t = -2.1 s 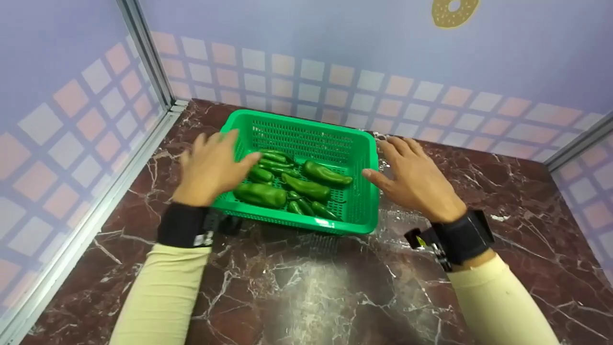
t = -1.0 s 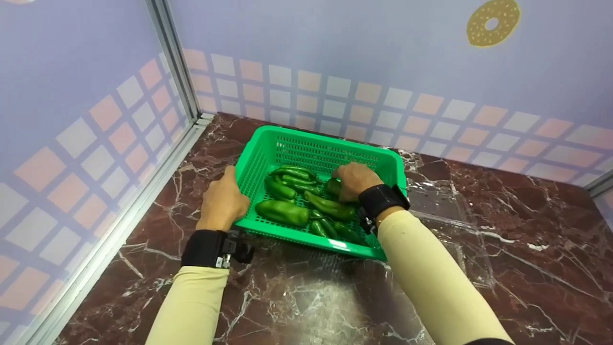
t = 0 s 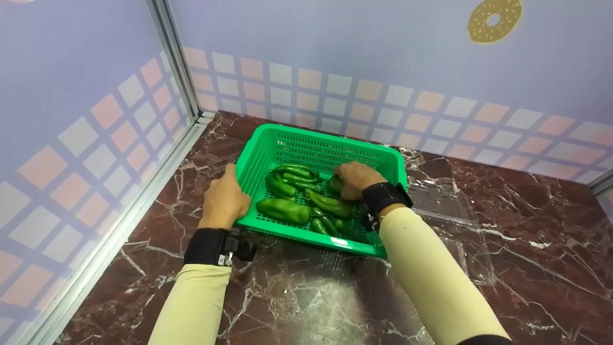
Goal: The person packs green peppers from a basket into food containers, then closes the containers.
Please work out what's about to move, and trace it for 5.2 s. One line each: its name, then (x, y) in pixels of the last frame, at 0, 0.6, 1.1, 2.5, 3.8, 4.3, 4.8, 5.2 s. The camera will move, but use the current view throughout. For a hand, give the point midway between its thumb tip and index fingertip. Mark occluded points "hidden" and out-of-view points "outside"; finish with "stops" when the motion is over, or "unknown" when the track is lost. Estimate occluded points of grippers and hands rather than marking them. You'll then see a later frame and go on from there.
large green pepper: (338, 184) (336, 184) (336, 180) (335, 171) (345, 169) (353, 169) (364, 169) (369, 170)
right hand: (332, 184) (331, 182) (331, 182) (328, 171) (335, 172) (345, 174) (355, 170) (358, 173)

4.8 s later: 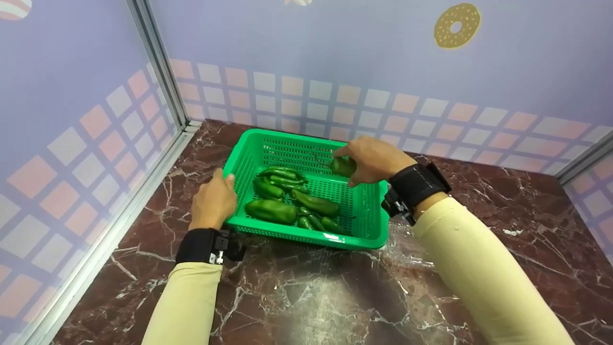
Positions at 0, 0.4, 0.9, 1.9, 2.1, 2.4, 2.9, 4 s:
large green pepper: (345, 167) (349, 168) (359, 168) (385, 166) (390, 165) (397, 167) (404, 170) (414, 176)
right hand: (337, 169) (340, 171) (350, 171) (376, 173) (383, 175) (397, 178) (398, 177) (408, 185)

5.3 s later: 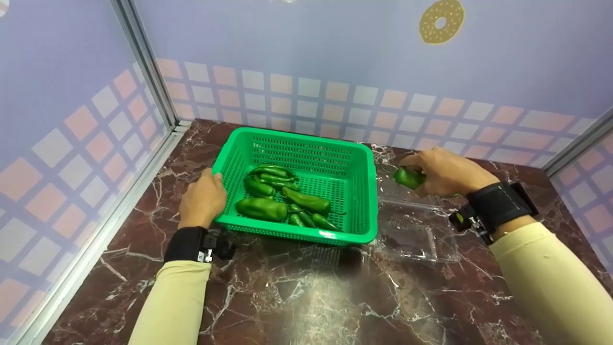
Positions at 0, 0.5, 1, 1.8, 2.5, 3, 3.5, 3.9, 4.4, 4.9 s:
large green pepper: (411, 177) (413, 180) (416, 183) (415, 190) (414, 194) (414, 197) (411, 201) (408, 202) (407, 205) (404, 208)
right hand: (406, 186) (405, 184) (409, 187) (407, 193) (404, 194) (405, 203) (404, 205) (402, 206) (401, 207) (399, 212)

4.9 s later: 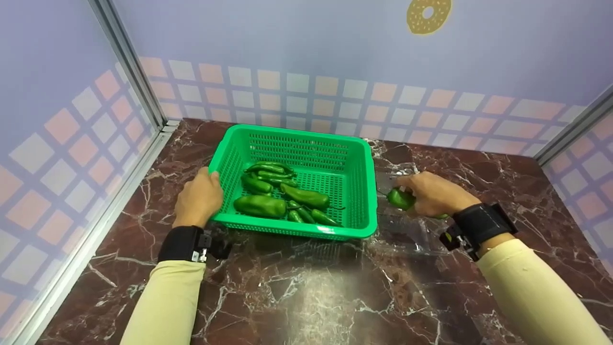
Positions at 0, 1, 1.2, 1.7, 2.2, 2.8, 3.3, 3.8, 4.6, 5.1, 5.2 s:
large green pepper: (404, 199) (400, 210) (400, 211) (399, 220) (398, 225) (398, 226) (398, 227) (397, 227) (399, 232) stops
right hand: (399, 204) (392, 214) (391, 216) (391, 225) (388, 229) (389, 229) (389, 228) (389, 224) (345, 160) (268, 178) (263, 181)

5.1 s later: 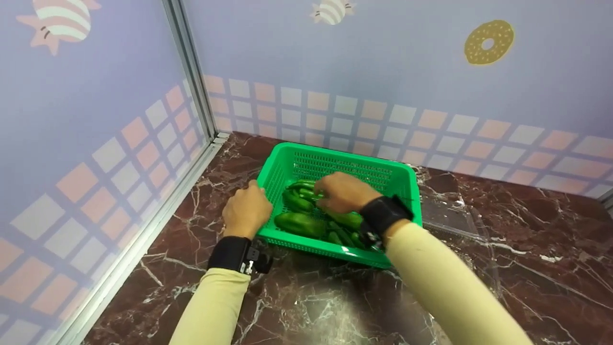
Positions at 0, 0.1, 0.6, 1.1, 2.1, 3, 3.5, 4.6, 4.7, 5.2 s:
slim green pepper: (307, 194) (307, 194) (301, 192) (306, 190) (317, 185) (328, 177) (343, 177) (395, 181) (397, 183) (409, 187)
right hand: (311, 197) (306, 199) (309, 201) (313, 199) (324, 184) (337, 175) (354, 178) (406, 185) (407, 187) (419, 190)

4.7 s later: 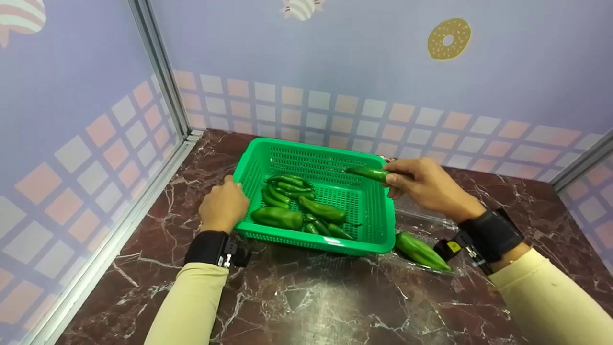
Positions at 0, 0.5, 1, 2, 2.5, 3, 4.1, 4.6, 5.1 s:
slim green pepper: (370, 173) (381, 177) (389, 179) (409, 187) (416, 198) (418, 203) (418, 213) (415, 219) (414, 221)
right hand: (378, 176) (389, 179) (397, 183) (416, 190) (423, 202) (426, 204) (425, 216) (422, 221) (420, 224)

